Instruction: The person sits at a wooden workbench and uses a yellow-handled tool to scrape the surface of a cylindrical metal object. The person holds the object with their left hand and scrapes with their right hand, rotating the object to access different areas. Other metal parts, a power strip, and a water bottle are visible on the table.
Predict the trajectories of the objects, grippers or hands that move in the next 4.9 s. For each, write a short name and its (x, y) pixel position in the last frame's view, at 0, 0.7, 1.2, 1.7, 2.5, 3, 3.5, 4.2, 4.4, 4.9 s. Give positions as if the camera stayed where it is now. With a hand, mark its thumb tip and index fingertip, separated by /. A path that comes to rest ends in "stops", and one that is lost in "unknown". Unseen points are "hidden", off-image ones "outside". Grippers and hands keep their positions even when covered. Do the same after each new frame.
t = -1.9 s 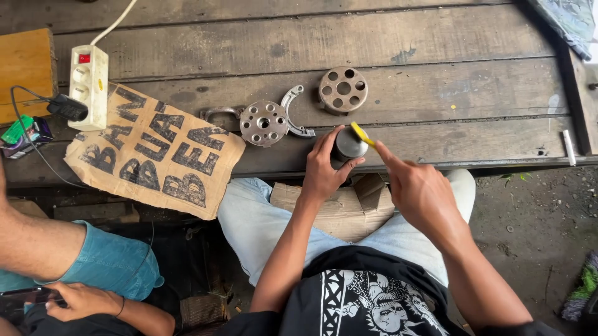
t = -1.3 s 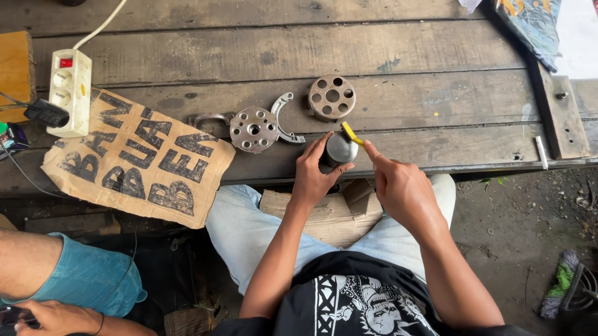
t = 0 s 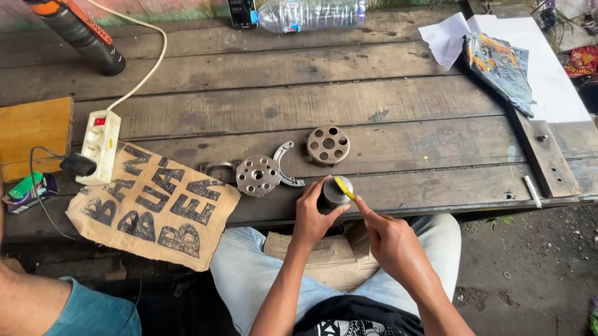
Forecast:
right hand: (377, 228)/(357, 198) (372, 227)/(353, 198) (376, 232)/(358, 213) (380, 233)/(353, 210) (381, 218)/(369, 202) (375, 226)/(365, 204) (377, 230)/(367, 210) (378, 215)/(364, 200) (377, 208)/(365, 198) (368, 207)/(356, 198)

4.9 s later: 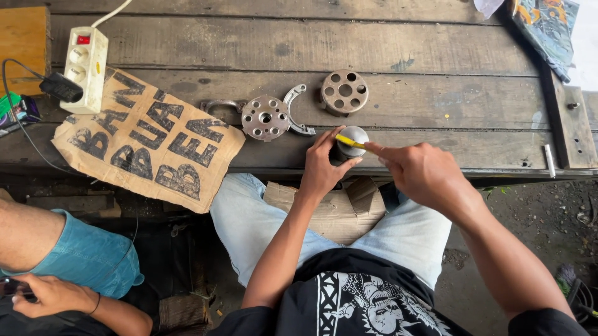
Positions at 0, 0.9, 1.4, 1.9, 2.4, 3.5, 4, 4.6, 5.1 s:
yellow-handled brush: (353, 143) (358, 135) (361, 137) (368, 138) (370, 148) (372, 153) (373, 154) (378, 153) (374, 141)
left hand: (360, 158)/(344, 125) (361, 157)/(344, 125) (361, 158)/(345, 124) (361, 159)/(344, 125) (359, 159)/(344, 124) (28, 299)/(13, 301) (40, 301)/(22, 295) (347, 163)/(326, 121) (363, 157)/(346, 121)
right hand: (385, 161)/(371, 152) (389, 149)/(377, 145) (393, 159)/(381, 151) (398, 165)/(387, 151) (393, 179)/(383, 160) (397, 180)/(385, 158) (396, 180)/(385, 158) (404, 179)/(393, 159) (399, 168)/(388, 149)

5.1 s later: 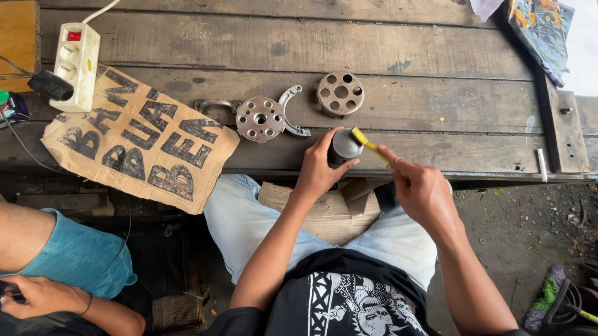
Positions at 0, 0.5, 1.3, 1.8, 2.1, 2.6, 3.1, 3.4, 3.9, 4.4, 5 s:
right hand: (392, 171)/(381, 152) (387, 165)/(376, 152) (388, 183)/(374, 154) (385, 192)/(372, 161) (383, 196)/(373, 159) (379, 180)/(370, 144) (384, 196)/(374, 159) (388, 196)/(377, 162) (384, 197)/(374, 164) (384, 196)/(375, 160) (383, 193)/(374, 158)

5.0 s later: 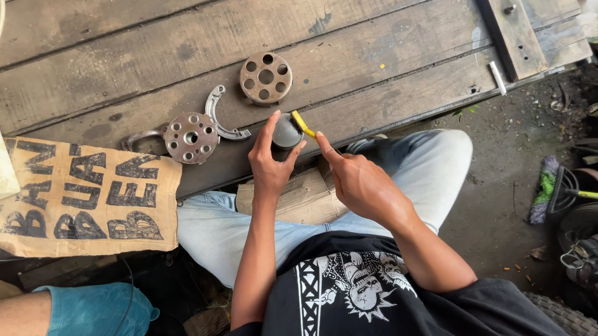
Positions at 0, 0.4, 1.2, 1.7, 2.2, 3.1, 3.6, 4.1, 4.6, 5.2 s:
yellow-handled brush: (305, 128) (304, 126) (304, 126) (303, 125) (301, 125) (291, 116) (309, 133) (294, 126) (294, 124) (302, 124)
right hand: (339, 172)/(320, 138) (337, 173)/(320, 136) (334, 173)/(317, 134) (332, 173)/(317, 136) (332, 170)/(317, 132) (328, 150)/(309, 127) (345, 164)/(327, 143) (328, 160)/(308, 132) (327, 158)/(309, 128) (338, 161)/(316, 129)

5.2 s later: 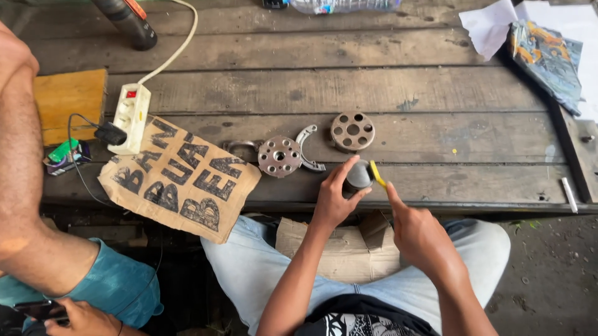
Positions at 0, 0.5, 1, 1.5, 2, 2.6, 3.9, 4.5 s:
yellow-handled brush: (377, 175) (378, 179) (376, 168) (381, 177) (370, 172) (365, 174) (375, 179) (369, 172)
right hand: (401, 217)/(388, 184) (399, 223)/(389, 190) (394, 211)/(386, 179) (400, 221)/(392, 185) (388, 215)/(378, 182) (383, 220)/(373, 186) (389, 226)/(384, 194) (381, 219)/(375, 185)

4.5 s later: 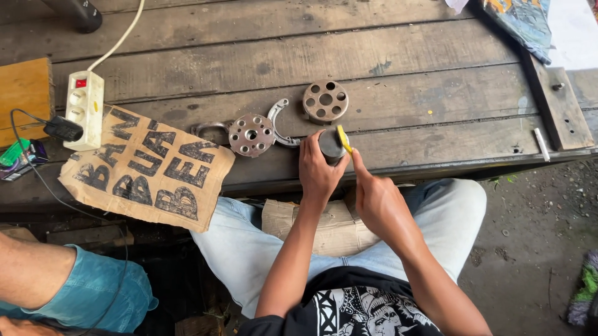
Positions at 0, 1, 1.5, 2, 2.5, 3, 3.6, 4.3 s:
yellow-handled brush: (345, 141) (340, 142) (347, 144) (351, 150) (344, 141) (348, 156) (354, 150) (352, 151)
right hand: (361, 188)/(352, 154) (358, 190)/(350, 155) (365, 189)/(357, 157) (371, 194)/(361, 162) (366, 182)/(355, 151) (374, 196)/(362, 168) (375, 192)/(366, 159) (373, 193)/(364, 161)

